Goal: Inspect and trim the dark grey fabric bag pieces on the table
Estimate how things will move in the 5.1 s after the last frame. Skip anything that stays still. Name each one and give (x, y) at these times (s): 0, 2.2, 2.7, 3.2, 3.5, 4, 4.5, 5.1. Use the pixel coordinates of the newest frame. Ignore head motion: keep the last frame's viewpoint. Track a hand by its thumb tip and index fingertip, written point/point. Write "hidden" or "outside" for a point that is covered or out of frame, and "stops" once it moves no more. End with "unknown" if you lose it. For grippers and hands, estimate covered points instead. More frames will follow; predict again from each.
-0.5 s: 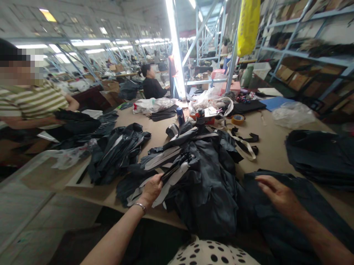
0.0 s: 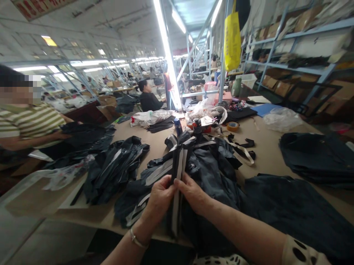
dark grey fabric bag piece: (181, 193) (231, 210) (234, 183) (289, 211) stops
dark grey fabric bag piece: hidden hidden hidden (183, 196) (181, 196) (171, 191) (186, 196) (200, 185)
left hand: (179, 182)/(177, 181) (200, 161)/(199, 164) (205, 155)/(204, 151) (174, 193)/(172, 193) (173, 189)/(171, 189) (163, 176)/(161, 178) (181, 167)/(177, 169) (195, 204)/(196, 205)
right hand: (176, 180)/(173, 175) (224, 167)/(220, 166) (259, 160)/(256, 162) (284, 194)/(281, 189) (214, 202)/(212, 202) (203, 204)/(201, 205) (183, 176)/(181, 174) (203, 154)/(203, 152)

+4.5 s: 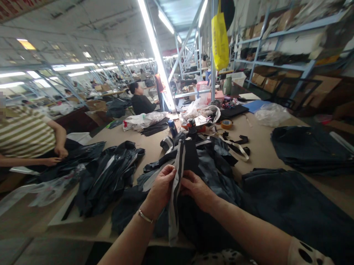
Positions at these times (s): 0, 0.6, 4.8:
dark grey fabric bag piece: (185, 199) (198, 186) (296, 216)
left hand: (178, 170)/(174, 172) (194, 207)/(196, 208) (163, 197)/(164, 195)
right hand: (180, 179)/(179, 177) (199, 154)/(199, 153) unknown

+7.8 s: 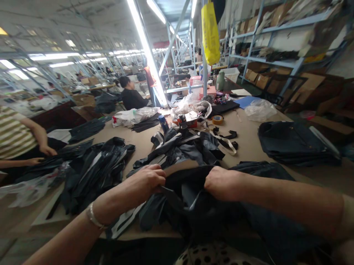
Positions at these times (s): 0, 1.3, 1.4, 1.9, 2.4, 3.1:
dark grey fabric bag piece: (196, 202) (251, 190) stops
dark grey fabric bag piece: hidden (153, 172) (153, 172) (155, 171) (146, 184) (127, 193)
left hand: (163, 187)/(162, 194) (145, 176)/(149, 173) (143, 175)/(147, 174) (141, 178)/(147, 171) (130, 180)/(134, 181) (126, 188)/(134, 185)
right hand: (213, 188)/(216, 194) (243, 186)/(242, 181) (227, 184)/(225, 181) (169, 198)/(164, 199) (147, 176)/(137, 171) (142, 191)/(143, 191)

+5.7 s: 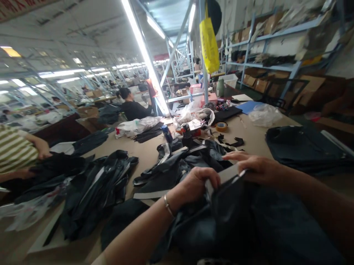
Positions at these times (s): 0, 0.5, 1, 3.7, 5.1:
dark grey fabric bag piece: (227, 217) (241, 201) (249, 191) hidden hidden
dark grey fabric bag piece: (166, 166) (165, 161) (167, 160) (216, 184) (294, 211)
left hand: (219, 191)/(213, 191) (164, 154)/(165, 154) (159, 158)/(160, 159) unknown

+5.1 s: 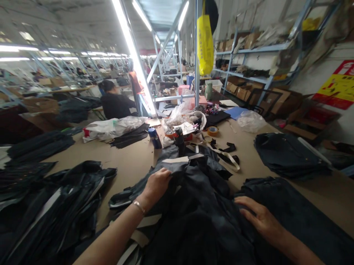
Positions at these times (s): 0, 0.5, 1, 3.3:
dark grey fabric bag piece: (171, 180) (185, 219) (190, 221) (280, 230)
dark grey fabric bag piece: hidden (135, 225) (135, 225) (148, 216)
left hand: (171, 176)/(171, 180) (199, 243)/(200, 236) (197, 218)/(195, 207) (137, 219)/(144, 212)
right hand: (241, 208)/(234, 202) (205, 201)/(203, 200) (201, 233)/(209, 227) (266, 183)/(264, 181)

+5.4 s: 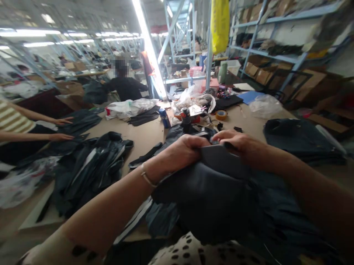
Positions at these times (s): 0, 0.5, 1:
dark grey fabric bag piece: (207, 188) (242, 194) (263, 198)
left hand: (210, 160)/(210, 159) (151, 164)/(152, 165) (149, 180)/(153, 176)

